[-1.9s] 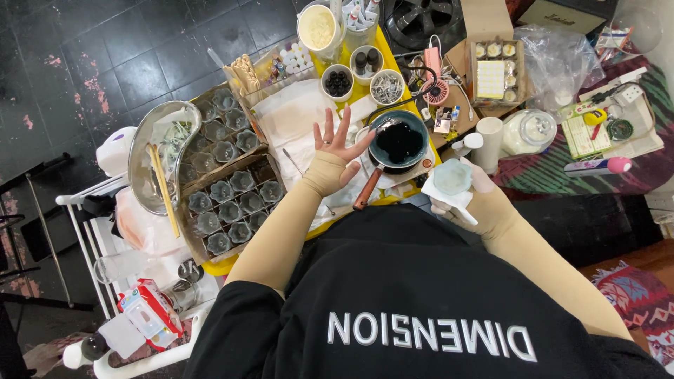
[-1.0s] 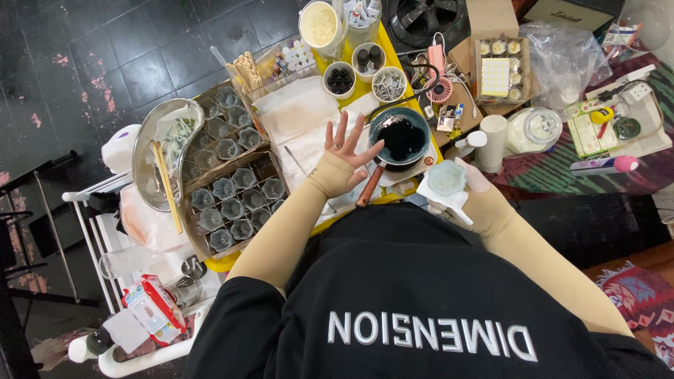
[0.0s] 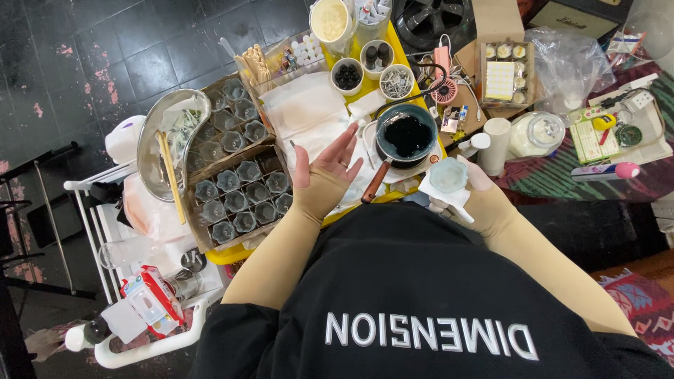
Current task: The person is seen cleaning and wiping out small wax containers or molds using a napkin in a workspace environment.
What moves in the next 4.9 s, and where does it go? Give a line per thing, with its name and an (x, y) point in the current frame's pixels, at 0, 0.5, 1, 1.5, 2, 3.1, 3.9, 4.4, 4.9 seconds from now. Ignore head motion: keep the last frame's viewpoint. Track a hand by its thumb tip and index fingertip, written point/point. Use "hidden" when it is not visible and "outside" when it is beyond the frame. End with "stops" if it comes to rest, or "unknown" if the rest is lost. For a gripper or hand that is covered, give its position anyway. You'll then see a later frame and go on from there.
small clear faceted glass cup: (448, 175) (444, 175) (443, 177) (424, 176) (397, 174) (408, 153) (403, 157) (391, 152) (396, 179)
white napkin: (447, 197) (443, 197) (443, 198) (431, 198) (421, 200) (427, 203) (427, 192) (440, 193) (441, 196)
left hand: (294, 143)/(351, 131) (342, 150)/(377, 139) (358, 164)/(377, 148) (399, 201)/(390, 140) (412, 197)/(385, 135) (400, 173)/(405, 142) (400, 179)/(401, 145) (402, 170)/(388, 140) (400, 196)/(398, 167)
right hand: (462, 160)/(434, 169) (456, 155)/(425, 161) (459, 158)/(430, 170) (448, 150)/(406, 160) (422, 161)/(391, 158) (432, 194)/(423, 146) (410, 210)/(417, 143) (440, 177)/(426, 145) (439, 176)/(437, 136)

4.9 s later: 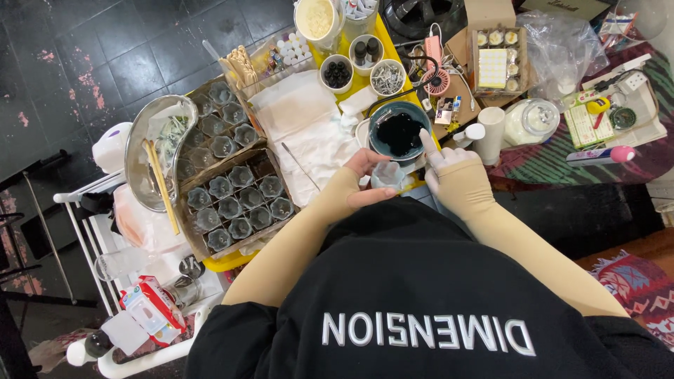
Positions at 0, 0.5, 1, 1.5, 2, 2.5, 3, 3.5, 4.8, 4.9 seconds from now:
white napkin: (433, 189) (435, 185) (432, 171) (442, 176) (433, 170) (443, 173) (454, 176) (467, 178) (415, 167) (409, 170)
right hand: (431, 169)/(426, 129) (436, 173)/(429, 141) (426, 173)/(428, 134) (432, 178)/(433, 139) (432, 161)/(424, 121) (444, 170)/(428, 138) (453, 174)/(451, 137) (475, 168)/(448, 120) (422, 161)/(400, 131) (410, 166)/(392, 129)

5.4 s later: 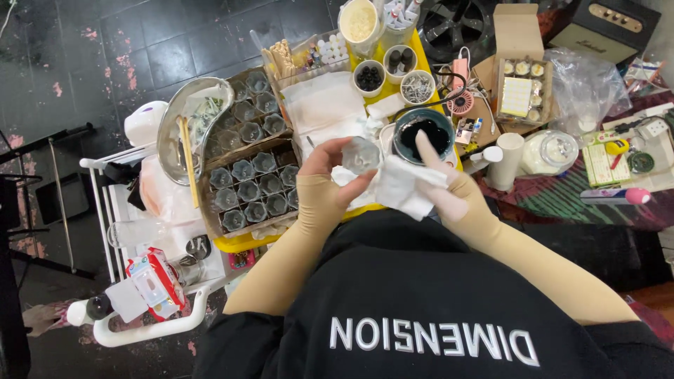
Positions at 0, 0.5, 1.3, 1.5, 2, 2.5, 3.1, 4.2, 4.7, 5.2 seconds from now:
small clear faceted glass cup: (360, 156) (342, 171) (308, 165) (295, 158) (319, 151) (329, 151) (330, 155) (341, 143) (389, 169) (391, 169)
white napkin: (405, 185) (369, 176) (342, 171) (356, 182) (352, 212) (350, 215) (346, 210) (419, 190) (442, 180) (439, 196)
left hand: (373, 174)/(353, 141) (352, 188)/(337, 153) (315, 185)/(309, 146) (310, 173)/(294, 138) (328, 169)/(311, 129) (324, 154)/(335, 141) (323, 161)/(336, 139) (353, 159)/(346, 127) (387, 170)/(395, 155) (391, 169)/(401, 159)
right hand: (424, 183)/(418, 136) (372, 188)/(362, 161) (358, 169)/(341, 149) (357, 180)/(337, 153) (347, 206)/(340, 153) (347, 206)/(342, 152) (341, 205)/(340, 152) (420, 187)/(429, 138) (443, 179)/(457, 138) (445, 195)/(461, 163)

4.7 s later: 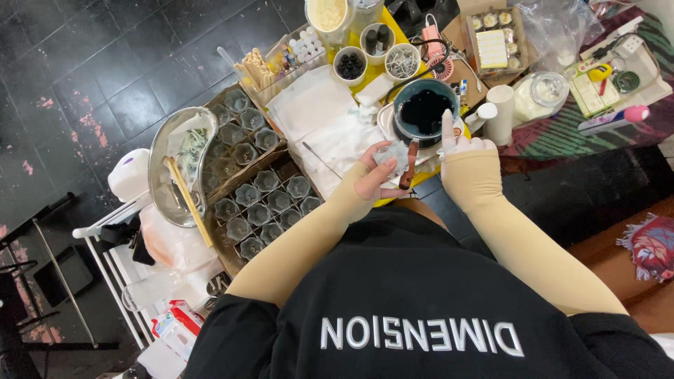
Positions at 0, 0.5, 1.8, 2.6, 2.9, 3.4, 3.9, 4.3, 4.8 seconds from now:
small clear faceted glass cup: (392, 158) (394, 158) (369, 183) (349, 185) (358, 199) (259, 173) (284, 169) stops
white napkin: (445, 156) (446, 171) (411, 171) (376, 191) (379, 188) (410, 191) (407, 194) (400, 199) (400, 206)
left hand: (391, 160)/(393, 144) (395, 158)/(401, 145) (384, 204)/(373, 159) (363, 206)/(347, 170) (363, 210)/(346, 180) (275, 178)/(250, 163) (304, 177)/(278, 168) (315, 197)/(284, 182) (316, 196)/(290, 187)
right hand: (445, 154)/(449, 111) (452, 169)/(459, 134) (421, 155)/(403, 128) (376, 189)/(350, 158) (374, 174)/(346, 172) (419, 166)/(391, 159) (416, 169)/(388, 161) (407, 177)/(379, 171) (407, 185)/(380, 179)

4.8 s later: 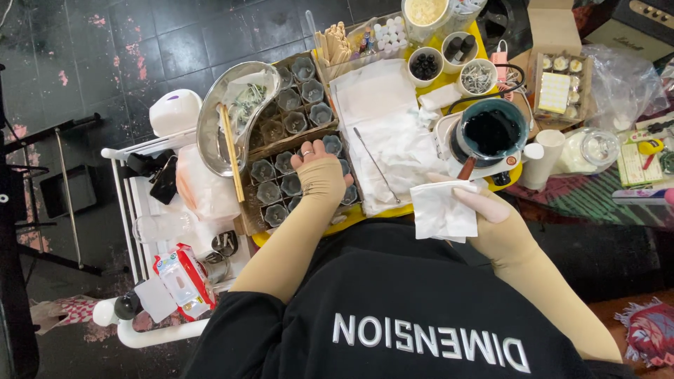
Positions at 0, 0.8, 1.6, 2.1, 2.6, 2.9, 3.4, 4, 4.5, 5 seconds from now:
white napkin: (443, 211) (444, 210) (482, 207) (498, 180) (504, 177) (508, 166) (499, 156) (503, 164) (487, 156) (516, 161)
small clear faceted glass cup: (342, 167) (337, 163) (438, 150) (478, 129) (476, 132) (475, 125) (474, 126) (461, 124) (467, 122) (459, 123)
left hand: (349, 181)/(326, 166) (345, 169)/(325, 167) (429, 155)/(427, 136) (471, 136)/(459, 121) (462, 134)/(450, 126) (456, 120)/(451, 120) (457, 113)/(454, 120) (445, 111)/(446, 115) (453, 111)/(447, 118) (441, 111)/(442, 115)
right hand: (459, 192)/(429, 180) (460, 191)/(431, 181) (485, 195)/(482, 147) (495, 167)/(498, 119) (501, 164)/(495, 115) (507, 159)/(503, 113) (497, 145)/(479, 118) (501, 155)/(496, 116) (486, 153)/(489, 115) (514, 145)/(489, 118)

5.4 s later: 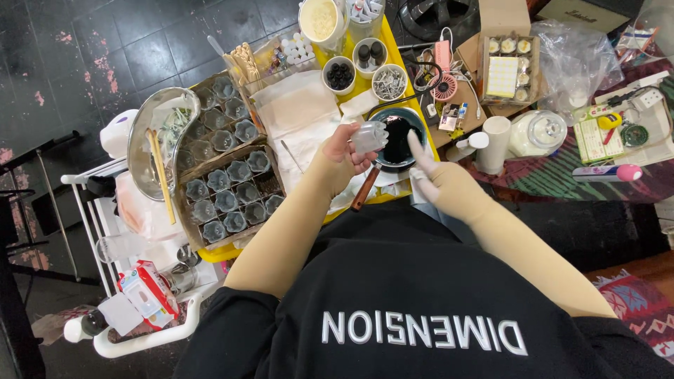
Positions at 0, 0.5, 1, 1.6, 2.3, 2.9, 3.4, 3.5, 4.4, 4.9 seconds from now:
white napkin: (420, 184) (426, 185) (454, 187) (417, 187) (423, 170) (424, 194) (436, 184) (426, 170) (414, 173) (442, 183)
left hand: (352, 125)/(368, 130) (354, 126)/(371, 132) (353, 124)/(370, 130) (360, 126)/(382, 126) (363, 116)/(377, 122) (354, 116)/(371, 125) (352, 116)/(366, 125) (354, 115)/(368, 126) (361, 121)/(370, 130) (358, 122)/(368, 129)
right hand: (418, 177)/(413, 131) (425, 185)/(414, 146) (449, 175)/(436, 142) (408, 179)/(394, 133) (420, 163)/(406, 131) (425, 188)/(415, 144) (431, 172)/(424, 140) (422, 162)/(408, 133) (410, 166)/(394, 132) (437, 167)/(412, 145)

